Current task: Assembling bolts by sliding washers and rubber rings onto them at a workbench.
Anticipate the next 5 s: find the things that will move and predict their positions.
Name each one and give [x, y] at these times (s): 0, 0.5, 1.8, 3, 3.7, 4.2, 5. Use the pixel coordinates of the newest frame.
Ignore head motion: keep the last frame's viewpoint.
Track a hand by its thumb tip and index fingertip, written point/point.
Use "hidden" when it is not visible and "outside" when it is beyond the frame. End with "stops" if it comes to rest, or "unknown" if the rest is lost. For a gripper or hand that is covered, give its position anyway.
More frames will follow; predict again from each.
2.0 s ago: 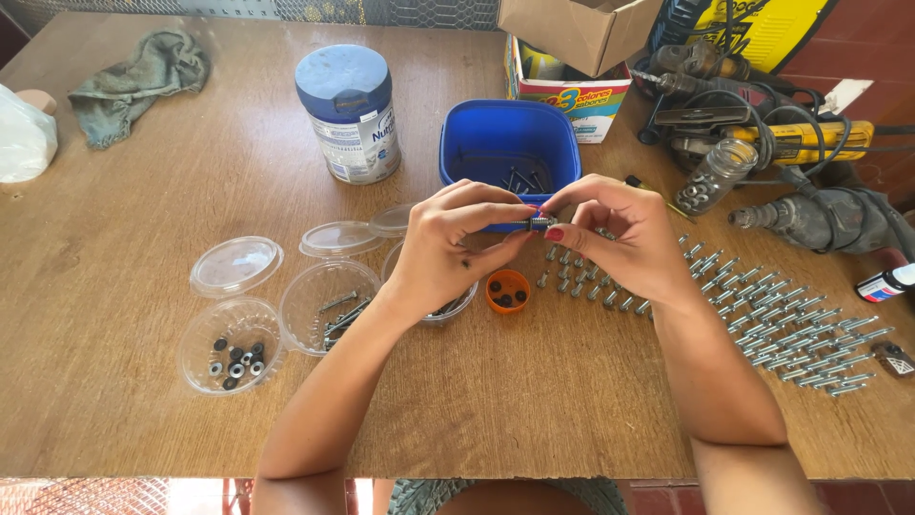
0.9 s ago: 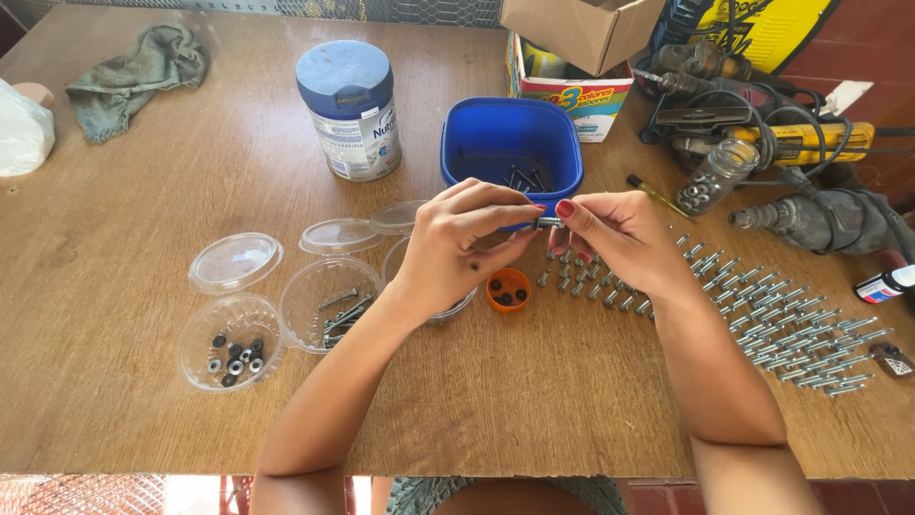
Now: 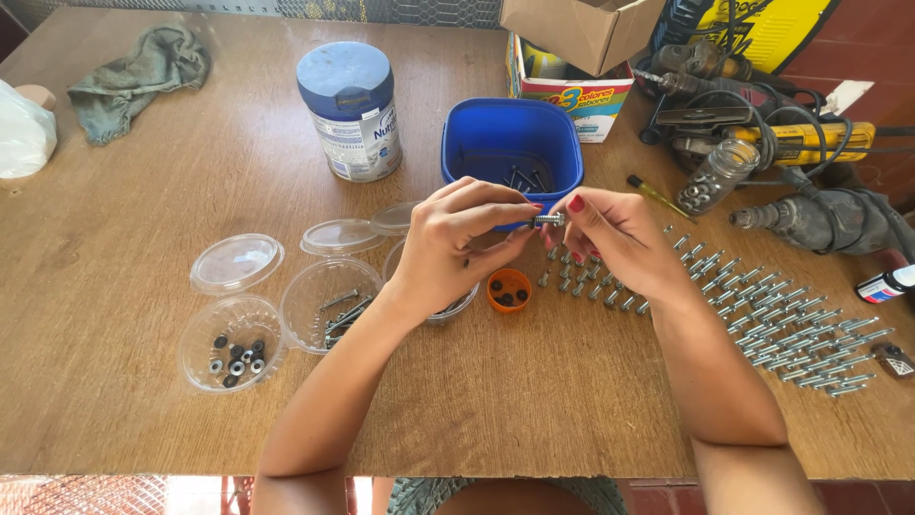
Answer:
steel bolt with black rubber washer: [548, 219] [546, 215] [533, 218] [511, 286] [525, 289] stops
left hand: [528, 228]/[537, 215] [530, 227]/[537, 209] [533, 233]/[531, 209] [508, 292]/[509, 280] [510, 296]/[516, 290] [513, 296]/[515, 290] [518, 302]/[520, 297]
right hand: [565, 194]/[536, 229] [554, 223]/[551, 207] [548, 227]/[553, 215] [527, 289]/[526, 277] [541, 278]/[531, 301] [536, 291]/[533, 283] [539, 286]/[531, 298]

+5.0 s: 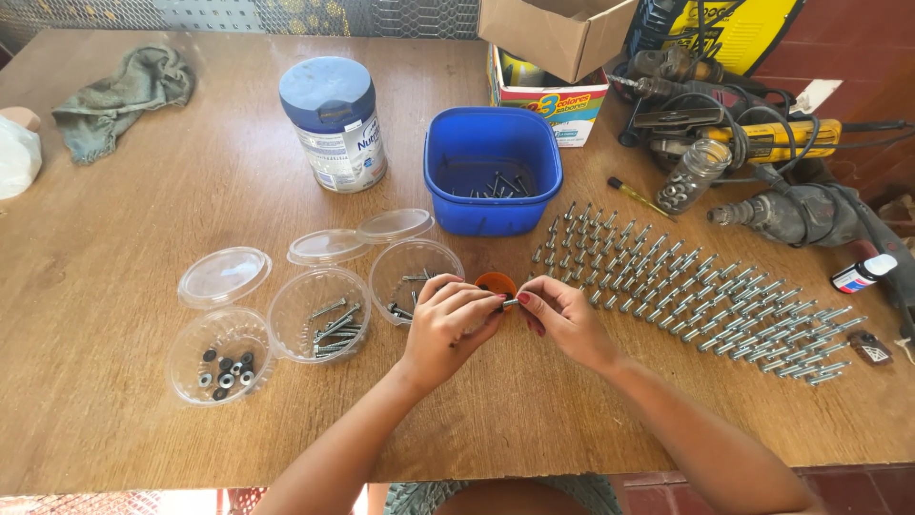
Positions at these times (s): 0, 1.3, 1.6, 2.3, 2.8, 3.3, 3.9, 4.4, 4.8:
right hand: [523, 294]/[516, 305] [528, 287]/[517, 321] [528, 293]/[513, 293] [528, 288]/[523, 322] [527, 301]/[518, 289] [527, 289]/[517, 312] [530, 286]/[524, 322] [520, 305]/[522, 287] [531, 285]/[522, 316]

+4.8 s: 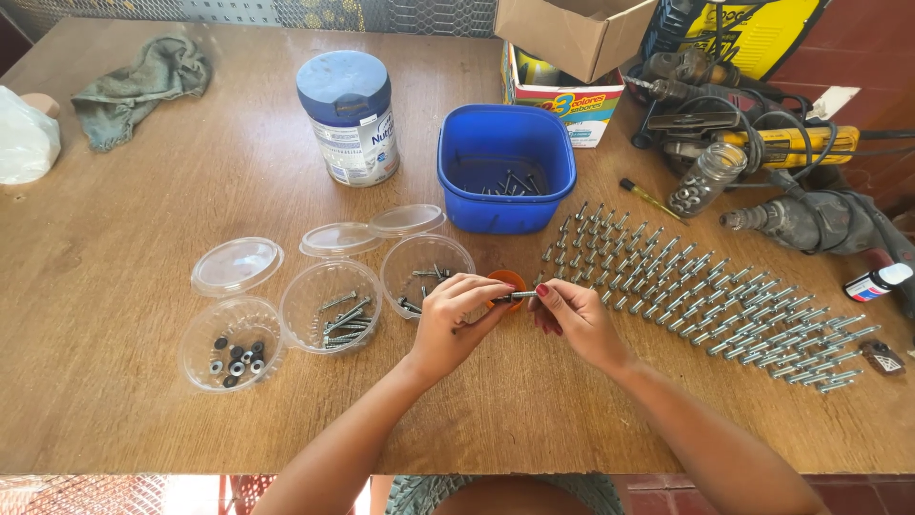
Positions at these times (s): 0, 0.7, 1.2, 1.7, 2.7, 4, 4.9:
left hand: [510, 301]/[512, 291] [512, 302]/[515, 293] [508, 297]/[504, 287] [514, 307]/[514, 295] [384, 339]/[374, 318] [431, 364]/[429, 346] [511, 269]/[511, 292]
right hand: [542, 284]/[532, 315] [545, 283]/[534, 326] [542, 293]/[525, 280] [540, 292]/[529, 317] [514, 298]/[512, 288] [436, 317]/[421, 313] [552, 277]/[540, 274]

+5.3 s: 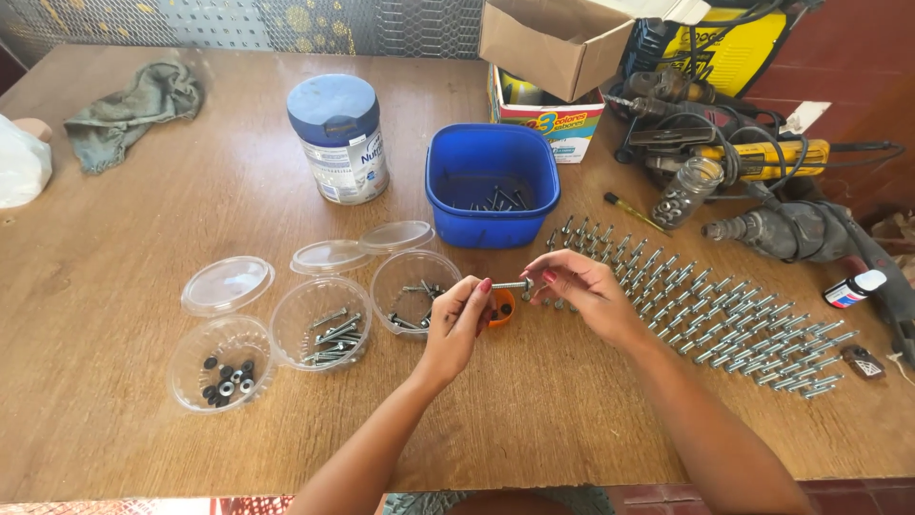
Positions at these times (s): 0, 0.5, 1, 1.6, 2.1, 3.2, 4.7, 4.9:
left hand: [486, 282]/[496, 312] [488, 288]/[494, 292] [491, 291]/[493, 283] stops
right hand: [545, 272]/[528, 266] [526, 297]/[524, 278] [524, 294]/[523, 276] [525, 294]/[522, 297] [518, 301]/[519, 280] [514, 302]/[517, 285] [513, 304]/[513, 283] [519, 299]/[524, 279]

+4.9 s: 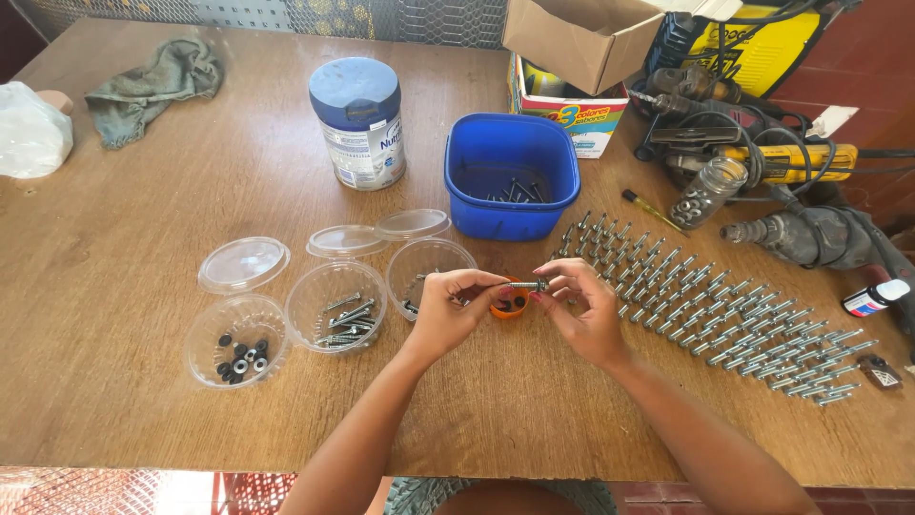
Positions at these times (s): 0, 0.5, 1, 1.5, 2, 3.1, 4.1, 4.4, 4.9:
steel bolt with washer and rubber ring: [528, 285] [528, 286] [528, 291] [527, 294] [530, 284] [533, 290] [530, 299] [532, 302] [532, 291]
left hand: [507, 287]/[510, 279] [509, 288]/[512, 281] [511, 294]/[514, 286] [517, 298]/[520, 290] [511, 289]/[514, 282] [513, 293]/[514, 286] [522, 301]/[522, 293] [523, 306]/[525, 298] [515, 296]/[515, 287]
right hand: [536, 292]/[542, 273] [539, 293]/[535, 286] [531, 299]/[537, 273] [541, 288]/[536, 308] [537, 294]/[537, 274] [534, 298]/[536, 283] [538, 296]/[538, 306] [542, 294]/[545, 336] [536, 297]/[535, 286]

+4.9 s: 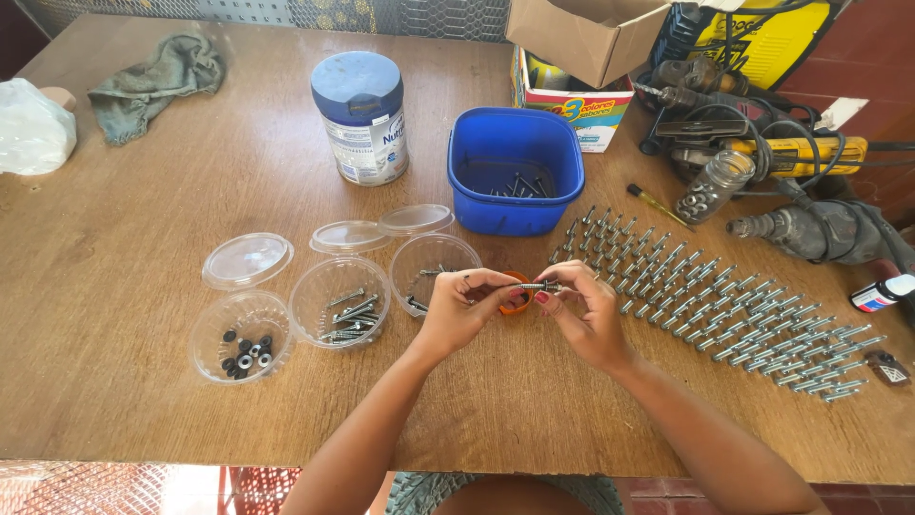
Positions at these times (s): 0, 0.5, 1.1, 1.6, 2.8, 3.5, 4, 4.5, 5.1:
steel bolt with washer and rubber ring: [536, 286] [531, 285] [535, 295] [538, 288] [536, 296] [538, 302] [527, 289] [521, 296] [516, 290]
left hand: [519, 291]/[519, 282] [516, 289]/[516, 281] [526, 299]/[526, 289] [520, 291]/[520, 283] [526, 297]/[527, 290] [530, 304]/[531, 294] [533, 307]/[522, 250] [530, 306]/[530, 283] [523, 299]/[520, 283]
right hand: [540, 292]/[539, 281] [530, 300]/[537, 270] [545, 288]/[544, 318] [534, 295]/[539, 280] [546, 294]/[537, 322] [551, 289]/[546, 326] [554, 280]/[549, 316] [544, 283]/[547, 323] [537, 288]/[533, 281]

